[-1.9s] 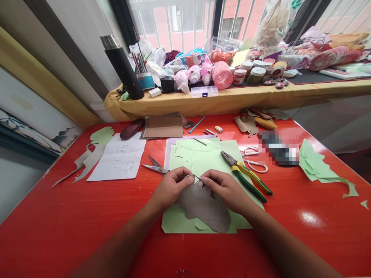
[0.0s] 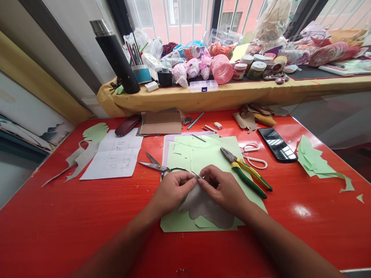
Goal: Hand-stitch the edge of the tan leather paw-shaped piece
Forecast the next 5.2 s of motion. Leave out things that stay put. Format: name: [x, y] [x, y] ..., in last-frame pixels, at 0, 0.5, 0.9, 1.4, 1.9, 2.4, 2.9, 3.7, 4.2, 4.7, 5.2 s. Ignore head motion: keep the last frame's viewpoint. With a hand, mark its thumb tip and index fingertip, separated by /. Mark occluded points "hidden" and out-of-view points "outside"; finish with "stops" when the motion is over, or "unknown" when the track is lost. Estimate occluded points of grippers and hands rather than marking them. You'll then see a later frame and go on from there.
tan leather paw-shaped piece: [205, 207] [207, 207] [207, 207] [208, 207] [208, 207] [209, 209] [208, 208] [218, 223] outside outside [213, 267]
thin metal needle tool: [197, 175] [201, 177] [199, 177] [203, 179] [203, 179] [202, 178] [200, 177] [210, 163] [213, 152] stops
large black-handled scissors: [162, 168] [162, 168] [162, 168] [162, 168] [162, 168] [162, 168] [162, 168] [162, 168] [162, 168] [165, 173] [167, 175]
left hand: [198, 179]/[200, 184] [201, 182]/[205, 187] [199, 180]/[201, 189] [200, 181]/[204, 188] [199, 180]/[201, 187] [199, 180]/[200, 187] [199, 179]/[201, 185] [208, 209]/[213, 215] [217, 264]/[222, 270] [215, 264]/[222, 267] [208, 248]/[221, 251]
right hand: [199, 180]/[201, 179] [202, 180]/[204, 181] [201, 181]/[202, 180] [204, 182]/[205, 182] [205, 182]/[205, 182] [204, 183]/[205, 182] [203, 182]/[203, 181] [211, 165]/[211, 163] [168, 195]/[169, 176] [178, 186]/[171, 179] [164, 190]/[165, 175]

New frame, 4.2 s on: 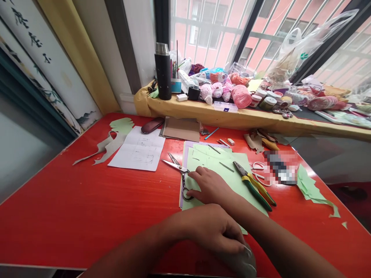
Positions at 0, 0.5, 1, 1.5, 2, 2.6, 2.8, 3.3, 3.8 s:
tan leather paw-shaped piece: [243, 263] [241, 262] [240, 251] [209, 180] [203, 172] stops
large black-handled scissors: [183, 170] [185, 173] [189, 175] [226, 167] [214, 173] [209, 175] stops
left hand: [241, 250]/[244, 256] [241, 248]/[245, 253] [236, 235]/[244, 240] [204, 162]/[201, 166] [199, 157]/[195, 160] [196, 157]/[194, 159] stops
right hand: [189, 193]/[189, 177] [197, 186]/[191, 180] [189, 187]/[188, 175] [228, 173]/[224, 161] [216, 194]/[213, 174] [216, 196]/[210, 177] stops

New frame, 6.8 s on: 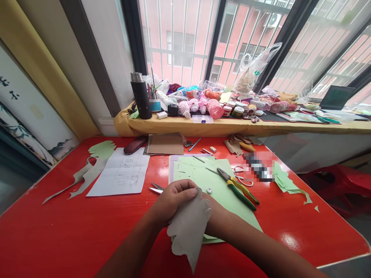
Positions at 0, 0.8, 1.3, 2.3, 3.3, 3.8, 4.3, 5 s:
tan leather paw-shaped piece: [190, 226] [202, 212] [203, 213] [203, 214] [202, 203] [202, 205] stops
thin metal needle tool: [212, 171] [212, 171] [212, 171] [211, 170] [199, 181] [198, 184] stops
left hand: [199, 190]/[197, 196] [199, 182]/[194, 188] [199, 185]/[196, 190] [199, 185]/[195, 191] [193, 179]/[190, 183] [196, 179]/[190, 182] [196, 180]/[190, 184] [198, 182]/[191, 182]
right hand: [188, 216]/[190, 218] [200, 188]/[199, 192] [201, 192]/[202, 196] [214, 172]/[218, 173] [201, 186]/[203, 187] [202, 190]/[203, 191] [201, 190]/[202, 191] [200, 190]/[198, 190]

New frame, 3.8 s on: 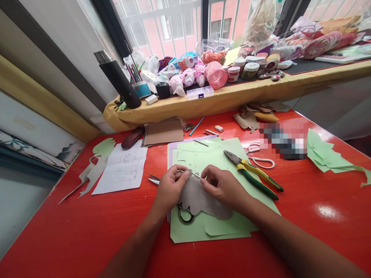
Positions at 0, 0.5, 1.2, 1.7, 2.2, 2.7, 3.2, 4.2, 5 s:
left hand: [192, 170]/[188, 172] [192, 172]/[188, 175] [194, 173]/[190, 173] [194, 173]/[189, 176] [193, 176]/[190, 181] [193, 173]/[188, 174] stops

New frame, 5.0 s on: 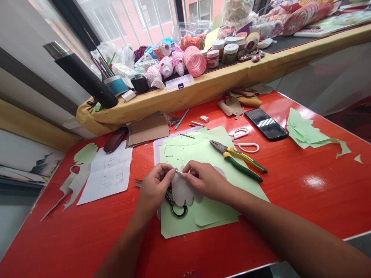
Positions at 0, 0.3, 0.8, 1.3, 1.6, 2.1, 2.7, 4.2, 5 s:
tan leather paw-shaped piece: [186, 189] [184, 190] [184, 191] [183, 189] [182, 189] [182, 188] [181, 188] [182, 184] [180, 165]
thin metal needle tool: [180, 172] [179, 175] [179, 173] [178, 173] [178, 172] [178, 172] [178, 172] [175, 168] [193, 152]
left hand: [177, 169]/[175, 171] [178, 168]/[177, 171] [177, 169]/[172, 174] [175, 169]/[172, 173] [174, 168]/[173, 172] [173, 168]/[173, 172] [173, 171]/[174, 173] [173, 169]/[173, 163] [167, 170]/[169, 167]
right hand: [183, 175]/[184, 177] [184, 178]/[184, 180] [184, 177]/[185, 179] [182, 176]/[184, 179] [182, 175]/[184, 177] [181, 175]/[183, 177] [181, 174]/[183, 178] [179, 169]/[180, 173] [197, 153]/[198, 159]

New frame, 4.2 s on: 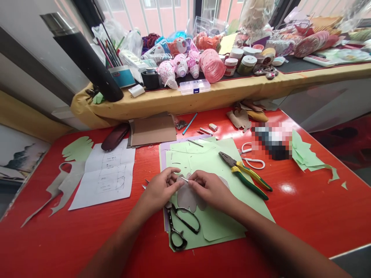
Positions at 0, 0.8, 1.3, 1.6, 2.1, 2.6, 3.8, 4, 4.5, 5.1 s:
tan leather paw-shaped piece: [191, 196] [200, 183] [194, 225] [193, 214] stops
thin metal needle tool: [185, 179] [213, 170] [209, 173] [208, 171] [201, 178] [198, 180] stops
left hand: [183, 180]/[181, 172] [188, 189]/[187, 183] [202, 192]/[201, 191] [197, 190]/[196, 182] [194, 180]/[191, 183] [193, 180]/[192, 183] [196, 179]/[192, 179] [196, 178]/[192, 180] [195, 179]/[191, 178] [193, 181]/[194, 183]
right hand: [190, 181]/[190, 184] [219, 173]/[216, 176] [215, 177]/[213, 180] [212, 175]/[211, 179] [205, 181]/[205, 184] [203, 184]/[203, 186] [201, 186]/[201, 186] stops

